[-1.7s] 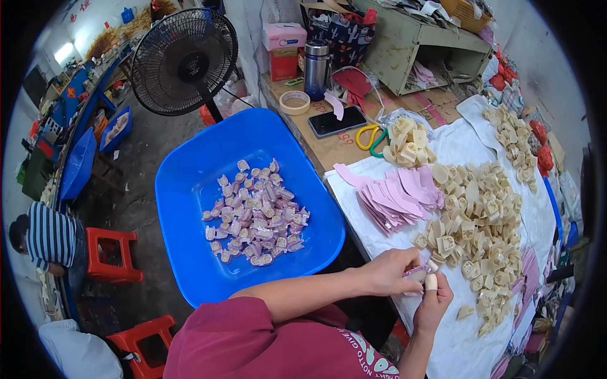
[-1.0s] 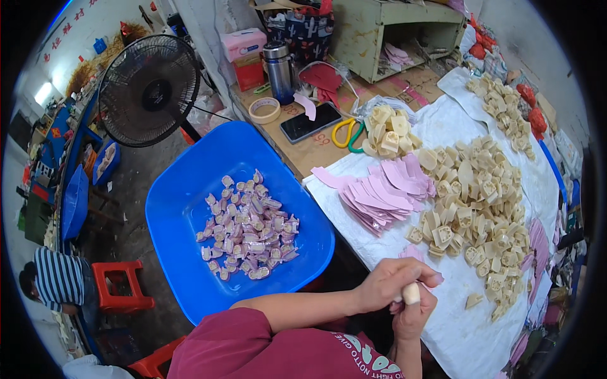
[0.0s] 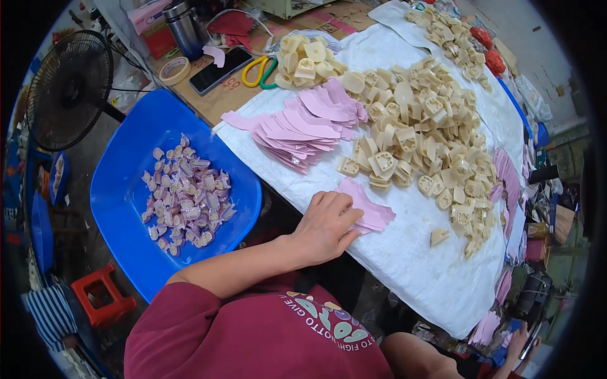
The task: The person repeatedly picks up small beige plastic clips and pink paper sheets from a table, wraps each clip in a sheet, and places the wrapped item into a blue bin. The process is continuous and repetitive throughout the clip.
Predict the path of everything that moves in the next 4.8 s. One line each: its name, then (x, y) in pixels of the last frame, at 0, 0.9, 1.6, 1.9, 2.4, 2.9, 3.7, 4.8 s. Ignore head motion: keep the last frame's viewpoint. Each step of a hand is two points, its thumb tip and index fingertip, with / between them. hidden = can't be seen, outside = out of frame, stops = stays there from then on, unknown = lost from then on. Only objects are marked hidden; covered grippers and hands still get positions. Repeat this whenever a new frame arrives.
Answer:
pink paper strip: (369, 208) (365, 202) (378, 212) (387, 187) (414, 189) (411, 200) (401, 199) (410, 184)
beige plastic clip: (438, 236) (438, 236) (445, 240) (430, 234) (399, 218) (400, 225) (388, 237) (397, 229)
beige plastic clip: (441, 235) (441, 235) (447, 239) (432, 233) (398, 216) (395, 227) (385, 232) (427, 221)
left hand: (355, 235)/(361, 215) (348, 230)/(357, 218) (384, 198)/(391, 203) (391, 180)/(399, 186) (414, 181)/(416, 179) (412, 185)/(415, 190) (403, 185)/(411, 208) (400, 184)/(411, 208)
right hand: outside (378, 213)/(393, 196) (440, 243)/(452, 236) (417, 239)/(442, 229) (386, 224)/(403, 206) (385, 234)/(418, 222) (384, 250)/(404, 235) (445, 234)/(441, 218)

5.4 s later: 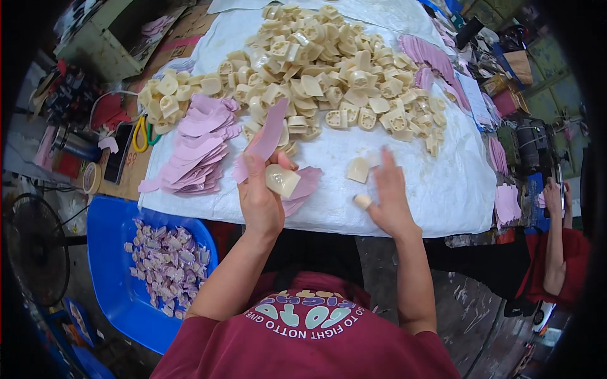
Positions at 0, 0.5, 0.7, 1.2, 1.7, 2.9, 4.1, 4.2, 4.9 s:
pink paper strip: (267, 140) (271, 150) (287, 164) (286, 178) (284, 181) (300, 207) (331, 206) (332, 212) (321, 202)
beige plastic clip: (282, 180) (297, 196) (289, 215) (304, 203) (312, 202) (314, 204) (315, 220) (312, 223) (310, 198)
left hand: (247, 151)/(275, 135) (260, 152)/(274, 131) (267, 156)/(284, 143) (267, 171)/(297, 157) (275, 174)/(307, 164) (306, 203)/(309, 201) (299, 232)/(304, 225) (297, 236)/(301, 229) (304, 208)/(307, 201)
right hand: (364, 187)/(375, 159) (302, 206)/(306, 184) (301, 220)/(302, 197) (317, 211)/(326, 196) (322, 213)/(336, 201) (320, 214)/(329, 204) (348, 216)/(335, 185) (350, 216)/(336, 199) (337, 211)/(324, 196)

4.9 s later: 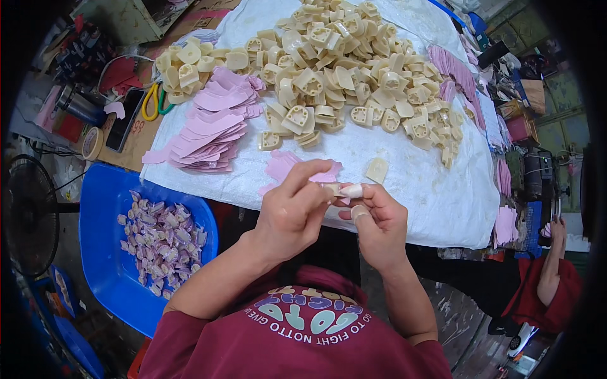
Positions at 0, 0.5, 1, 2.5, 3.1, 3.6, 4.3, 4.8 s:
pink paper strip: (341, 197) (333, 186) (314, 201) (322, 191) (324, 219) (327, 203) (325, 192) (312, 191)
beige plastic clip: (331, 191) (333, 192) (319, 184) (323, 189) (326, 208) (331, 189) (328, 175) (319, 179)
left hand: (324, 200)/(330, 195) (333, 198)/(329, 194) (306, 172)/(321, 156) (331, 209)/(308, 133) (307, 221)/(329, 180) (331, 202)/(322, 176) (334, 191)/(313, 169) (321, 191)/(305, 170)
right hand: (355, 208)/(345, 191) (346, 200)/(348, 187) (334, 206)/(342, 176) (331, 198)/(320, 156) (348, 193)/(335, 189) (350, 174)/(339, 164) (348, 161)/(332, 152) (323, 181)/(324, 157)

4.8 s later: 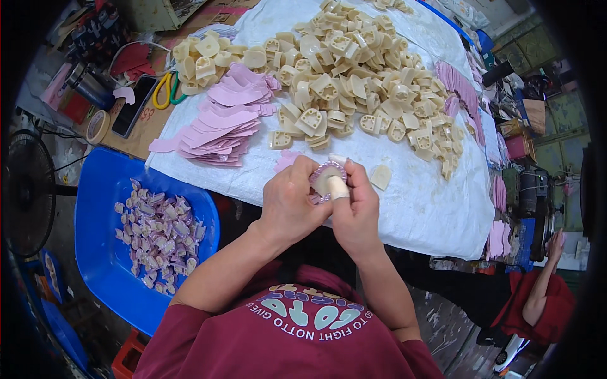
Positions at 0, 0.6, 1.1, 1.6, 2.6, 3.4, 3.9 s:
pink paper strip: (321, 191) (207, 195) hidden hidden hidden hidden hidden
beige plastic clip: (328, 181) (209, 183) hidden hidden hidden hidden hidden
beige plastic clip: (380, 176) (380, 176) (380, 176) (380, 176) (380, 176) (312, 200) (335, 196)
pink paper strip: (288, 159) (288, 159) (302, 169) (305, 170) (303, 163) (324, 163) (320, 172)
left hand: (329, 193)/(316, 171) (220, 195)/(202, 175) (303, 202)/(304, 187) (296, 208)/(299, 193) (288, 154)/(303, 158) (307, 152)/(323, 145) (302, 163)/(326, 155)
right hand: (333, 183)/(335, 161) (349, 194)/(355, 171) (325, 183)/(323, 172) (327, 182)/(329, 174) (342, 193)/(337, 175) (322, 205)/(326, 187) (344, 204)/(361, 196)

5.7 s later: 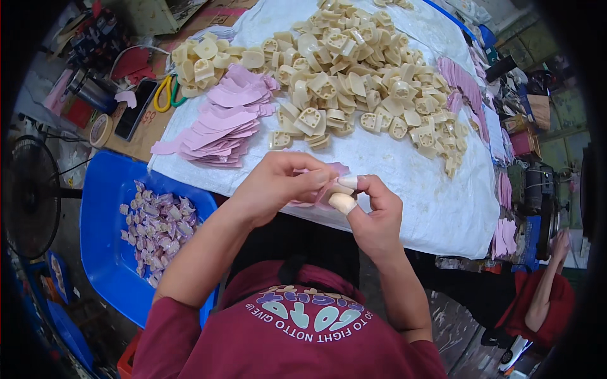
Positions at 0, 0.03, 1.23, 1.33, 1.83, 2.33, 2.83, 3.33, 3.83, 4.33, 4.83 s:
beige plastic clip: (337, 190) (337, 191) (347, 218) (348, 212) (340, 186) (339, 196) (341, 181) (325, 187) (322, 191) (329, 188) (330, 195)
pink paper strip: (322, 189) (324, 196) (361, 206) (362, 206) (349, 190) (339, 210) (341, 172) (315, 202) (316, 190) (317, 178) (328, 194)
left hand: (327, 185)/(333, 183) (327, 181)/(336, 179) (331, 228)/(342, 223) (329, 225)/(342, 220) (330, 195)/(335, 189) (340, 199)/(333, 197) (327, 183)/(332, 170) (307, 166)/(324, 144) (312, 156)/(322, 136) (321, 182)/(324, 143) (326, 215)/(314, 138)
right hand: (342, 200)/(345, 191) (340, 199)/(345, 189) (381, 210)/(368, 198) (381, 212)/(368, 200) (356, 202)/(351, 183) (354, 202)/(352, 191) (349, 198)/(353, 186) (327, 194)/(328, 158) (330, 181)/(317, 158) (324, 201)/(327, 161) (346, 194)/(325, 166)

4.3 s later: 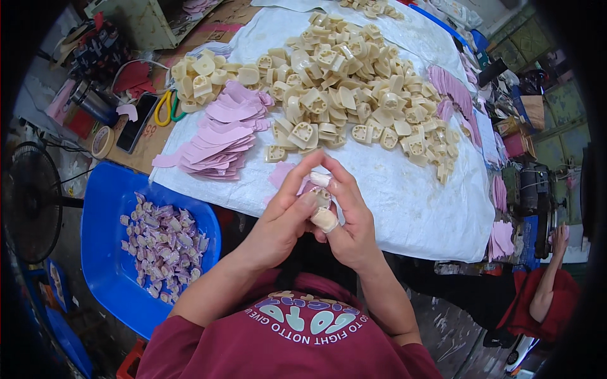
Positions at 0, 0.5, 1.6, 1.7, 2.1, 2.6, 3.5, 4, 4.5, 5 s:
beige plastic clip: (321, 198) (322, 205) (332, 217) (334, 211) (343, 200) (337, 209) hidden hidden hidden hidden
pink paper strip: (309, 189) (320, 204) (326, 227) (330, 223) (342, 212) (337, 198) hidden hidden hidden hidden
pink paper strip: (283, 174) (283, 174) (283, 174) (283, 174) (283, 174) (283, 174) (315, 166) (265, 175) (304, 163) (311, 176)
beige plastic clip: (360, 134) (360, 134) (360, 134) (360, 134) (360, 134) (360, 134) (360, 134) (360, 134) (323, 189) (323, 213)
left hand: (313, 193)/(316, 156) (317, 223)/(306, 152) (326, 229)/(331, 201) (334, 225)/(331, 196) (352, 212)/(334, 191) (340, 218)/(329, 196) (303, 216)/(304, 201) (282, 184)/(291, 178) (285, 160)/(303, 150) (288, 167)/(309, 156)
right hand: (317, 210)/(319, 173) (337, 203)/(317, 178) (353, 207)/(342, 198) (351, 201)/(343, 191) (363, 183)/(347, 178) (346, 204)/(344, 184) (343, 180)/(343, 173) (356, 165)/(353, 149) (323, 203)/(337, 180) (326, 220)/(344, 197)

